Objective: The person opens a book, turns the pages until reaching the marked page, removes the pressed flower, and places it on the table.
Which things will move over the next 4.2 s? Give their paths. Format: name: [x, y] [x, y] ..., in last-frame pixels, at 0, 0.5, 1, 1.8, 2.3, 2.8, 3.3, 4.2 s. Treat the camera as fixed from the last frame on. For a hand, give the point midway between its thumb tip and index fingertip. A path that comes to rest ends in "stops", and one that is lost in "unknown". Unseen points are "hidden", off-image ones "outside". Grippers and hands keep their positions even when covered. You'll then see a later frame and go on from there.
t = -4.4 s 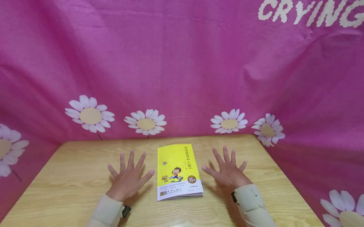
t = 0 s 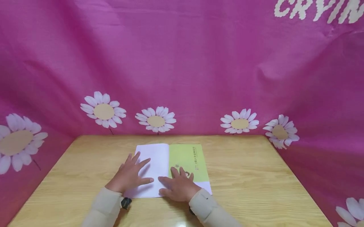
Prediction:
yellow-covered children's book: [169, 170] [178, 169] stops
left hand: [155, 167] [164, 176] stops
right hand: [162, 181] [171, 177] [181, 165] [199, 161] [198, 164] [198, 164] [198, 164] [199, 159]

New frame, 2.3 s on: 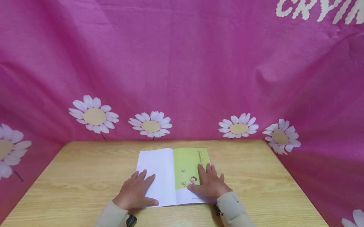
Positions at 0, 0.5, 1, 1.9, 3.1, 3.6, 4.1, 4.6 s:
right hand: [195, 171] [196, 171] [195, 171] [197, 167] [201, 155] [201, 153] [198, 151] [179, 171]

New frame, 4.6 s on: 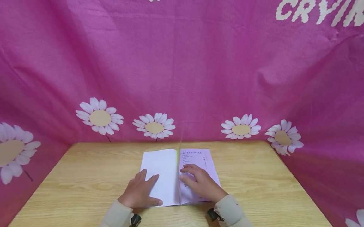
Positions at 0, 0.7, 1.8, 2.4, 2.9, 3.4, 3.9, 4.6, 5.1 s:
left hand: [164, 186] [151, 161] [151, 160] [164, 180] [167, 187] stops
right hand: [182, 171] [174, 182] [170, 190] [169, 190] [169, 189] [174, 182] [195, 171] [199, 174] [200, 175]

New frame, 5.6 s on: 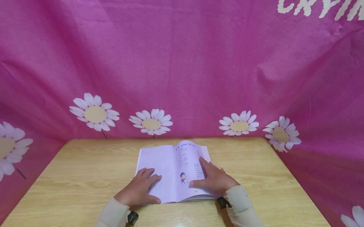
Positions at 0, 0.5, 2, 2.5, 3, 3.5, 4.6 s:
left hand: [165, 185] [164, 184] [165, 185] [165, 185] [165, 186] [165, 187] [146, 152]
right hand: [197, 167] [197, 157] [196, 157] [183, 170] [181, 175] [180, 176] [174, 180]

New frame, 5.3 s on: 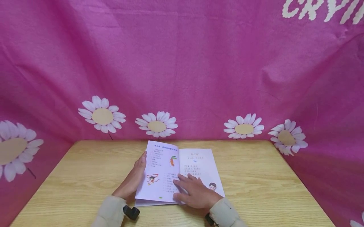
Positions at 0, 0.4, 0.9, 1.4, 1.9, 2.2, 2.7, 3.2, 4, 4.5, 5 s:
left hand: [149, 152] [151, 153] [164, 164] [170, 181] [170, 182] [170, 182] [170, 186] stops
right hand: [176, 183] [175, 185] [174, 186] [174, 185] [177, 184] [183, 175] [197, 172] [199, 174] [199, 174] [199, 175] [200, 170]

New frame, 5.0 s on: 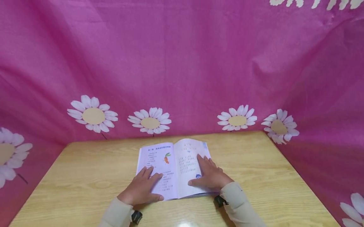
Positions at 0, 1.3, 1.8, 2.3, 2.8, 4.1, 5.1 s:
left hand: [166, 182] [167, 183] [167, 183] [167, 183] [167, 182] [157, 169] [150, 160]
right hand: [195, 165] [199, 152] [200, 152] [199, 148] [194, 154] [173, 177] [169, 184]

